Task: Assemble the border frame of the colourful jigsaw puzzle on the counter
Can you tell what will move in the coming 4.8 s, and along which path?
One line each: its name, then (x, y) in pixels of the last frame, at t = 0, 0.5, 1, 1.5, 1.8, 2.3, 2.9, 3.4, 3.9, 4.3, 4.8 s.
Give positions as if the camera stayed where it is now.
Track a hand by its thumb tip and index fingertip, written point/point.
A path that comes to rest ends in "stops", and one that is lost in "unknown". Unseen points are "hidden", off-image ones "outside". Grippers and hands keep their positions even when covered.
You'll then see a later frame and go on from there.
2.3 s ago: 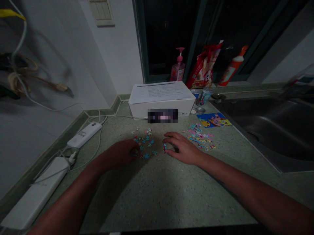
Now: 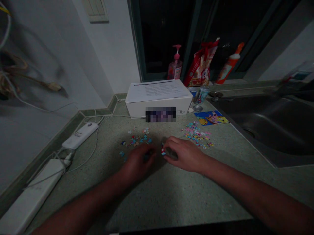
left hand: (155, 155)/(158, 152) (159, 163)/(164, 157) (160, 163)/(165, 157) (160, 163)/(165, 157) (160, 163)/(165, 157) (160, 163)/(165, 157) (154, 156)/(159, 151) (128, 136)/(132, 134) (129, 139)/(135, 136) stops
right hand: (166, 156)/(164, 152) (167, 158)/(166, 154) (167, 158)/(165, 154) (167, 157)/(165, 154) (167, 157)/(165, 154) (167, 158)/(164, 154) (165, 157)/(162, 154) (171, 145)/(166, 141) stops

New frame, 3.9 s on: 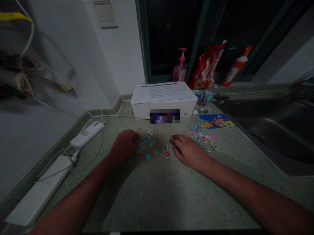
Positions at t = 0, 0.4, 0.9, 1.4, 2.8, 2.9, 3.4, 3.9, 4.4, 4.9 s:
red and turquoise jigsaw piece: hidden hidden hidden hidden (168, 146) (171, 145) (175, 155) (172, 161) (177, 155) (177, 153)
left hand: (133, 139)/(139, 137) (133, 140)/(138, 139) (134, 140)/(137, 138) (134, 138)/(136, 137) (159, 156)/(163, 154) (160, 159)/(166, 157) (158, 159)/(164, 154) (156, 156)/(158, 158) (129, 139)/(130, 142) (118, 140)/(122, 142)
right hand: (175, 148)/(170, 144) (175, 148)/(170, 144) (175, 147)/(170, 144) (175, 147)/(170, 144) (171, 151)/(168, 147) (174, 148)/(171, 145) (178, 156)/(175, 153) (176, 163)/(173, 160) (180, 157)/(177, 155) (182, 155)/(178, 154)

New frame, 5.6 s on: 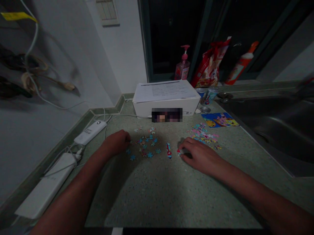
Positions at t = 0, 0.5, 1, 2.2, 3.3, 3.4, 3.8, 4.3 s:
dark blue and pale turquoise corner jigsaw piece: (130, 142) (129, 141) (130, 142) (165, 166) (172, 159) stops
left hand: (126, 143)/(128, 143) (126, 143)/(127, 144) (126, 142)/(128, 142) (168, 166)/(168, 155) (162, 160)/(169, 157) (163, 161)/(170, 158) (166, 166)/(171, 162) (166, 166)/(170, 163)
right hand: (184, 154)/(180, 152) (185, 153)/(180, 151) (185, 152)/(180, 151) (169, 167)/(165, 165) (177, 160)/(173, 158) (177, 161)/(174, 159) stops

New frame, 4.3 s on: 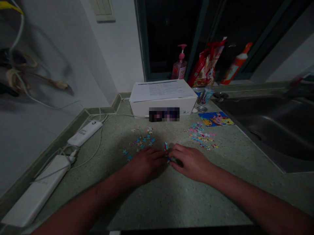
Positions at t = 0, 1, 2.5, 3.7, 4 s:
red and turquoise jigsaw piece: hidden hidden (176, 150) (172, 158) (172, 158)
right hand: (173, 162)/(170, 159) (172, 162)/(170, 159) (179, 153)/(175, 151) (175, 162)/(172, 159) (175, 162)/(171, 158)

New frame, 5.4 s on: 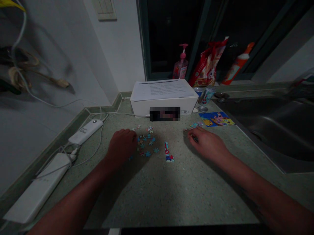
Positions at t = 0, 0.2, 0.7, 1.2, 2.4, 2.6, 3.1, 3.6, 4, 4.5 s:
left hand: (134, 137)/(134, 139) (132, 137)/(132, 137) (138, 135)/(139, 131) (150, 142)/(151, 133) (137, 138)/(142, 135) (136, 137)/(141, 135) stops
right hand: (190, 136)/(189, 138) (189, 137)/(188, 139) (186, 140)/(185, 141) (185, 142)/(184, 142) stops

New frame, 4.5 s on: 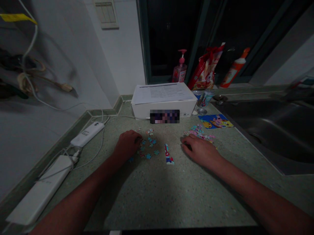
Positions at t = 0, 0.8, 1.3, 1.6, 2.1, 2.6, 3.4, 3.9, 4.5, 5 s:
left hand: (139, 139)/(141, 139) (138, 139)/(141, 139) (137, 139)/(141, 139) (136, 141)/(138, 140) (136, 144)/(137, 145) (136, 149)/(136, 149) (133, 149)/(134, 151) (122, 148)/(124, 149) (127, 146)/(128, 147) (128, 144)/(130, 145)

